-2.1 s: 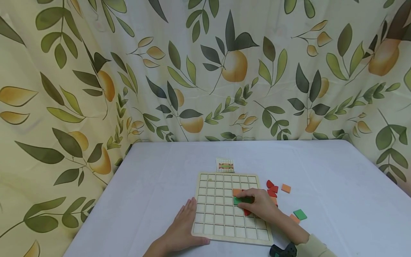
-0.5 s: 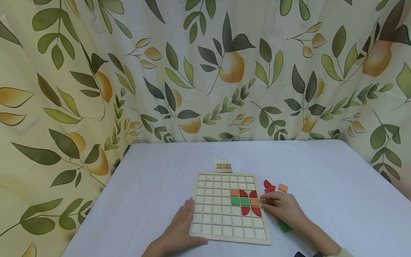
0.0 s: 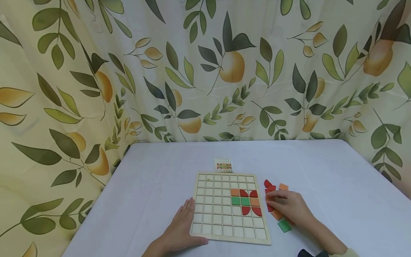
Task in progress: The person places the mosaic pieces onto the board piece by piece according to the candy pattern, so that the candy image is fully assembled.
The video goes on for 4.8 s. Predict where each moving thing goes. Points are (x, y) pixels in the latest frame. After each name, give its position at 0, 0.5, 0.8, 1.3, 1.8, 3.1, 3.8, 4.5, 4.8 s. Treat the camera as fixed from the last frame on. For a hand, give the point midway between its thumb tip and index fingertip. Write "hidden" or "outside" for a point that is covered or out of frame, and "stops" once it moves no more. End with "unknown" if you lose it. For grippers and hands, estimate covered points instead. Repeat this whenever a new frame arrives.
orange square tile: (272, 201) (272, 201) (272, 201) (272, 201) (275, 201) (275, 199) (260, 201) (248, 204) (243, 207)
right hand: (273, 199) (275, 199) (275, 200) (280, 201) (282, 202) (281, 198) (266, 199) (253, 204) (248, 207)

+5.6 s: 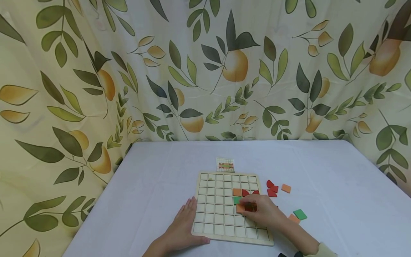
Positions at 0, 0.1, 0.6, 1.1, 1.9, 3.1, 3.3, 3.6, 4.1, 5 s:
right hand: (245, 208) (245, 208) (245, 208) (245, 208) (245, 208) (275, 192) (279, 190) (282, 188) (288, 186) (290, 188)

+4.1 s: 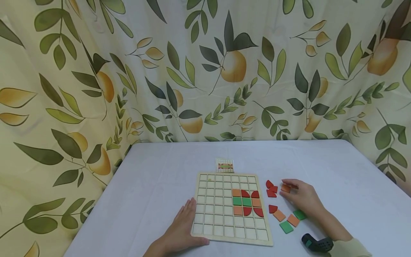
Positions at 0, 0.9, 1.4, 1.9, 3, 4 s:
orange square tile: (286, 188) (285, 188) (283, 187) (270, 184) (243, 184) (230, 188)
right hand: (287, 186) (290, 188) (288, 185) (275, 182) (249, 182) (235, 187)

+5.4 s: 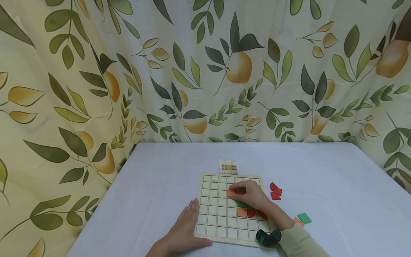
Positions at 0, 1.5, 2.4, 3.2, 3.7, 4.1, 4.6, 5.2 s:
green square tile: (304, 218) (304, 218) (304, 218) (304, 218) (304, 218) (305, 219) (304, 217) (294, 211)
right hand: (236, 192) (239, 190) (264, 200) (291, 207) (302, 215) (308, 218) (308, 216) (298, 209)

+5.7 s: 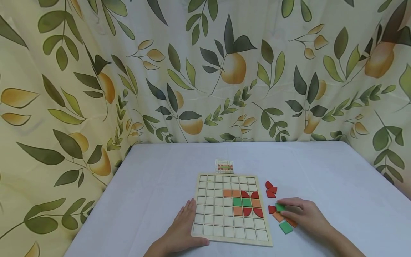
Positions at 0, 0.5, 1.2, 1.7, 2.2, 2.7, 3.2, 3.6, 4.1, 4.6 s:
green square tile: (281, 208) (268, 205) (251, 206) (244, 206) (238, 205) (232, 204) (228, 201) stops
right hand: (285, 206) (273, 204) (256, 205) (249, 205) (243, 204) (237, 202) (234, 199) stops

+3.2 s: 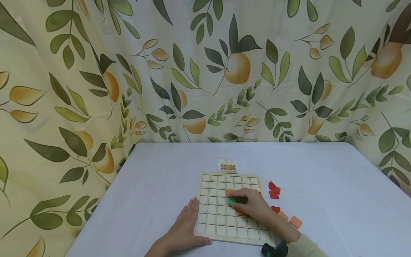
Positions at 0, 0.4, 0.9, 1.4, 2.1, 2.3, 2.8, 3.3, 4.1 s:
right hand: (236, 199) (235, 198) (234, 198) (235, 199) (238, 200) (247, 203) (266, 206) (280, 207) (296, 215)

